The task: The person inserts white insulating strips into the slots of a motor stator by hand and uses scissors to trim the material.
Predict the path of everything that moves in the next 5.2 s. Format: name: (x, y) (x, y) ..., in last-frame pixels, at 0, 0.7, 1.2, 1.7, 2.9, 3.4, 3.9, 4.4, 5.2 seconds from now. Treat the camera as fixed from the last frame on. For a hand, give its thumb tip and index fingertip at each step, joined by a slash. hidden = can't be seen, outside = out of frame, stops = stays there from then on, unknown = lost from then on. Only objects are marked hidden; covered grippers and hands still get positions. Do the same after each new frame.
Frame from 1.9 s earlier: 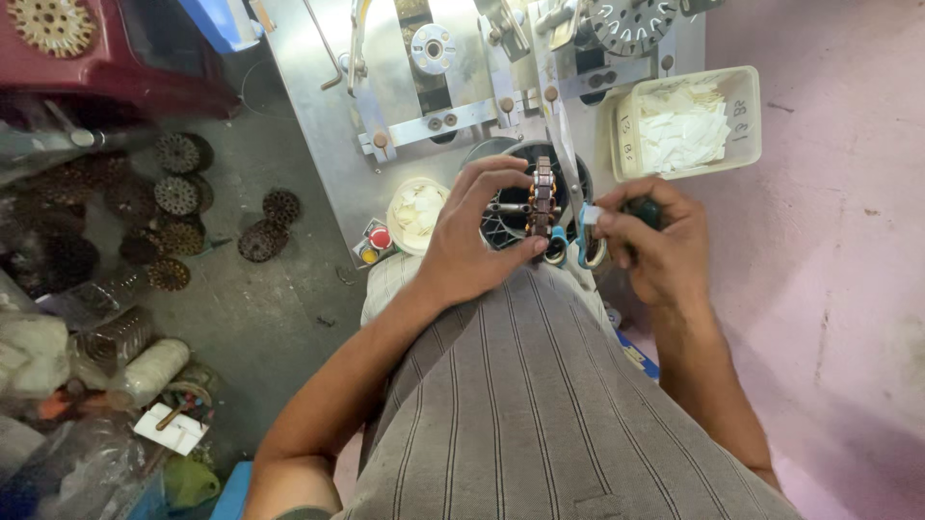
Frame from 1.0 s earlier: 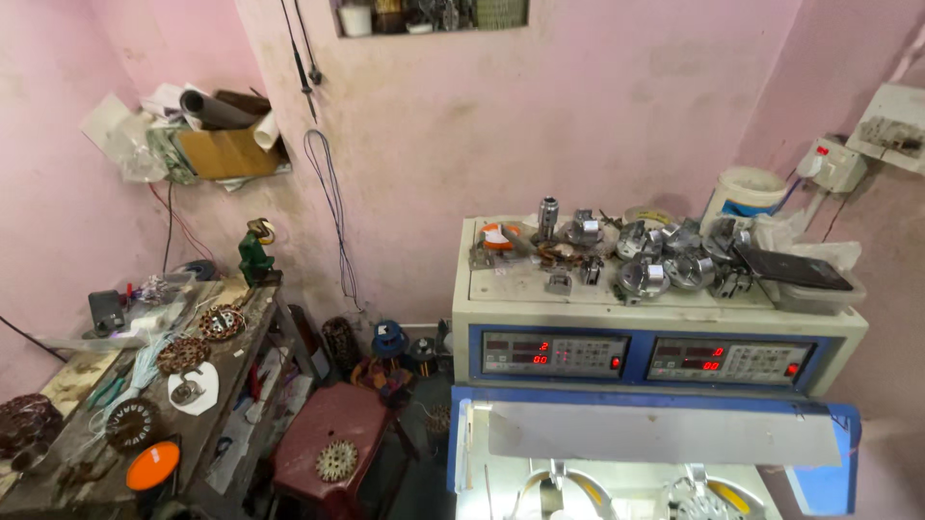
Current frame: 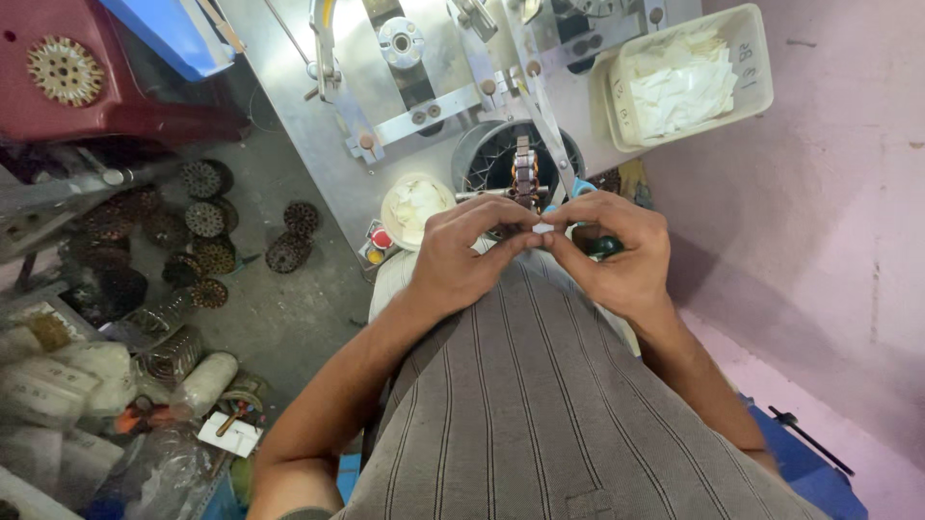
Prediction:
copper-wound motor stator: (523, 176) (536, 218) (537, 211) (537, 219) (534, 202) (533, 187) (528, 172) (534, 64) (534, 64)
green-handled screwdriver: (598, 246) (605, 259) (605, 268) (642, 220) (614, 195) (640, 180) (579, 156) (526, 135) (526, 135)
plastic strip tub marked 13-BS: (688, 81) (688, 81) (688, 81) (688, 81) (688, 81) (688, 81) (688, 81) (688, 81) (746, 141)
small white insulating strip: (542, 228) (550, 202) (546, 203) (546, 206) hidden hidden hidden hidden hidden
left hand: (537, 238)/(533, 214) (524, 219)/(542, 185) (526, 209)/(536, 176) (522, 214)/(532, 181) (514, 212)/(522, 173) (518, 197)/(518, 162) (539, 178)/(540, 169) (471, 244)/(471, 243) (788, 338)/(685, 265)
right hand: (551, 229)/(553, 210) (555, 210)/(563, 198) (551, 214)/(551, 203) (556, 217)/(554, 200) (546, 210)/(550, 193) (661, 196)/(651, 158) (589, 95)/(584, 60) (791, 71)/(825, 42) (904, 180)/(807, 119)

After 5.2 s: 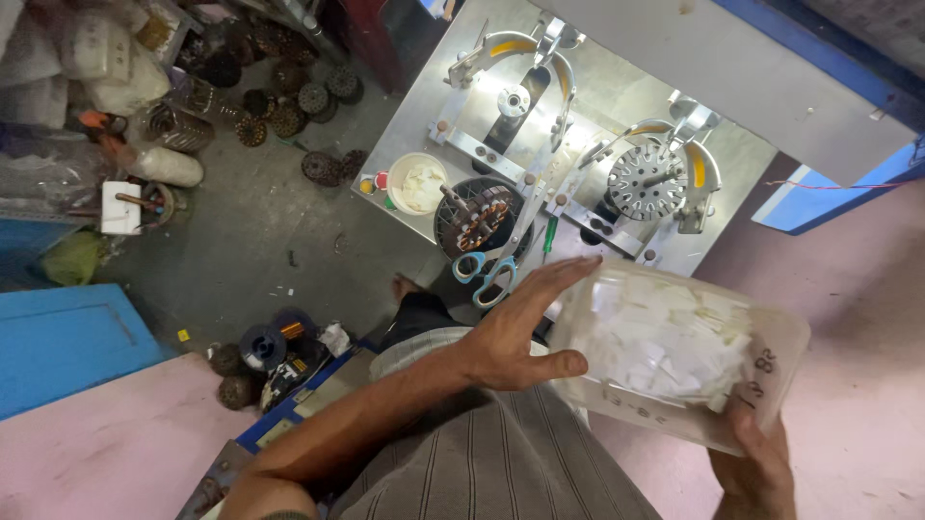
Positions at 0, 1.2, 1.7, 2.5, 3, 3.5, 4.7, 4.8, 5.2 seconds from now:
plastic strip tub marked 13-BS: (676, 351) (406, 251) (299, 172) (287, 108) (305, 89) (318, 107) outside outside hidden
plastic lid marked 13-BS: hidden (435, 255) (342, 190) (330, 133) (343, 111) (345, 120) outside outside hidden
left hand: (581, 366)/(580, 262) (200, 191)/(244, 142) (52, 80)/(110, 59) outside outside outside (181, 66)/(185, 73) (171, 73)/(173, 80) outside/(72, 41)
right hand: (737, 416)/(723, 351) (409, 144)/(371, 114) outside outside outside outside outside outside outside

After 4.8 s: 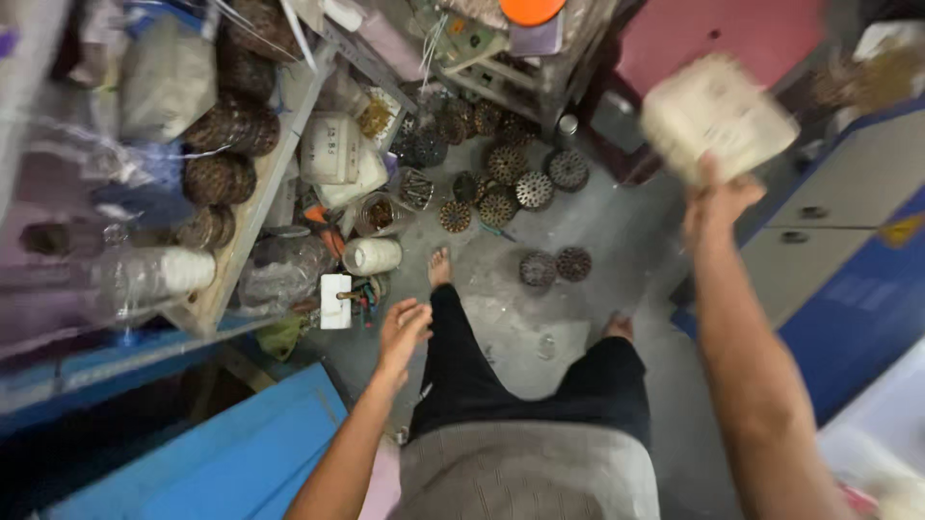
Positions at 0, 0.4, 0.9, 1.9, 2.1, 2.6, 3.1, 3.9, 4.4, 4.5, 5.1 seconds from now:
plastic strip tub marked 13-BS: (715, 124) hidden hidden (667, 49) stops
plastic lid marked 13-BS: (721, 116) hidden hidden (674, 43) stops
plastic strip tub marked 11-BS: (351, 173) (351, 173) (385, 168) outside outside outside outside outside outside outside outside
left hand: (425, 307)/(417, 296) (329, 218)/(338, 234) (325, 178)/(328, 183) (469, 442)/(511, 409) outside outside outside outside outside outside outside
right hand: (712, 143)/(747, 159) (627, 182)/(618, 178) (388, 179)/(425, 159) unknown

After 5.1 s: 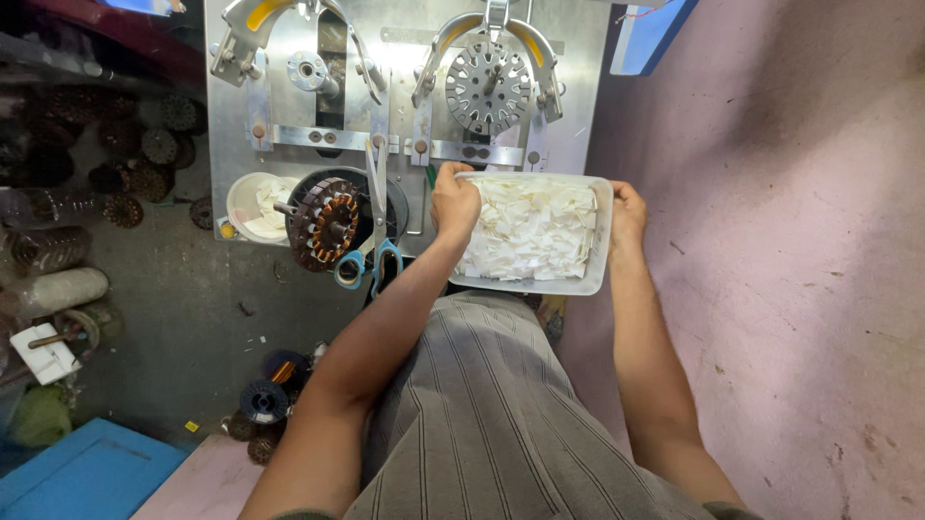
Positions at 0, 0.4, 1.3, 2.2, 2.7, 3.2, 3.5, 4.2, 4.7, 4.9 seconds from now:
plastic strip tub marked 11-BS: (529, 231) (526, 235) (504, 236) stops
small white insulating strip: hidden hidden (382, 294) (212, 301) (219, 277) (255, 225) (258, 224) (265, 224) (273, 233) (275, 230)
left hand: (461, 182)/(466, 168) (461, 184)/(458, 161) (322, 305)/(335, 290) (191, 306)/(184, 293) (204, 282)/(195, 274) (249, 230)/(259, 212) (251, 225)/(263, 208) (250, 228)/(262, 218) stops
right hand: (597, 190)/(598, 186) (625, 179)/(624, 172) (423, 291)/(430, 276) (224, 321)/(232, 308) (231, 284)/(232, 266) (261, 228)/(256, 216) (261, 225)/(261, 213) (269, 224)/(276, 218) (282, 240)/(291, 231) (283, 241)/(288, 236)

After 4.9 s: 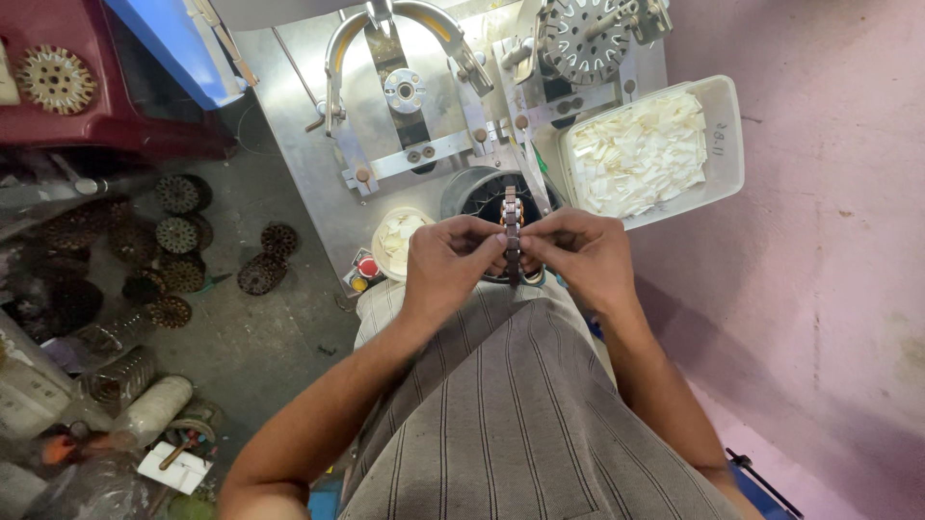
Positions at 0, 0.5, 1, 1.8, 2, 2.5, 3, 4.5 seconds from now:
blue-handled scissors: (533, 185) (533, 185) (533, 185) (533, 185) (533, 185) (533, 185) (533, 185) (533, 279)
small white insulating strip: (517, 235) (515, 240) hidden hidden hidden hidden (515, 216) (493, 166)
left hand: (501, 238)/(503, 235) (499, 239)/(500, 237) (497, 237)/(492, 225) (504, 236)/(503, 224) (507, 242)/(504, 229) (504, 228)/(504, 215) (503, 217)/(519, 231) (484, 190)/(481, 167)
right hand: (527, 242)/(526, 236) (526, 240)/(528, 240) (525, 246)/(525, 232) (532, 241)/(535, 229) (533, 245)/(538, 235) (529, 250)/(530, 237) (528, 224)/(534, 215) (525, 346)/(525, 305)

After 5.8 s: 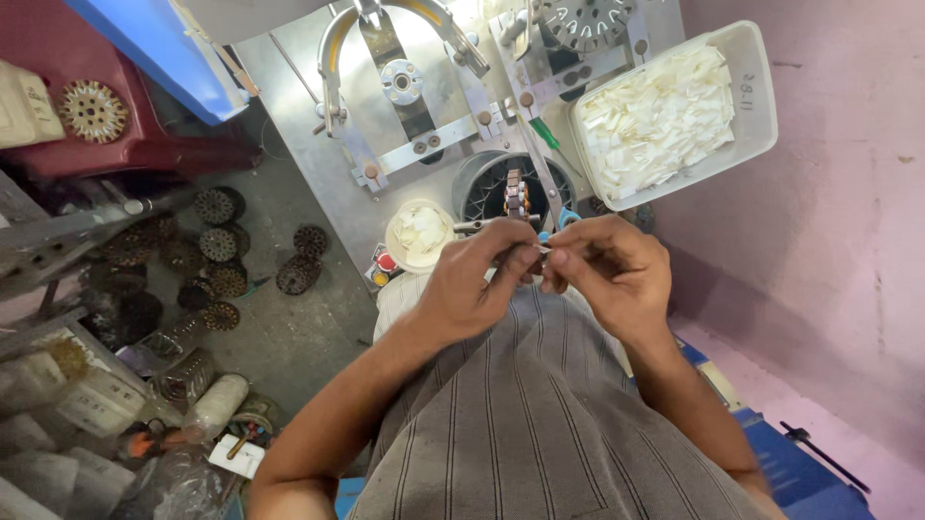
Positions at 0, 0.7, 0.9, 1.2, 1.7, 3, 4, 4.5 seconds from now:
copper-wound motor stator: (516, 202) (516, 202) (516, 202) (521, 218) stops
small white insulating strip: (543, 248) (525, 260) (534, 234) (529, 227) (529, 224) (534, 231) hidden hidden
left hand: (529, 246)/(530, 235) (517, 267)/(519, 259) (520, 248)/(519, 234) (512, 233)/(509, 221) (511, 232)/(509, 221) (515, 232)/(512, 220) (491, 221)/(488, 202) (515, 218)/(514, 205)
right hand: (561, 255)/(562, 240) (530, 266)/(536, 248) (542, 241)/(545, 223) (538, 230)/(537, 214) (536, 230)/(536, 206) (547, 231)/(545, 221) (618, 147)/(630, 121) (646, 137)/(655, 132)

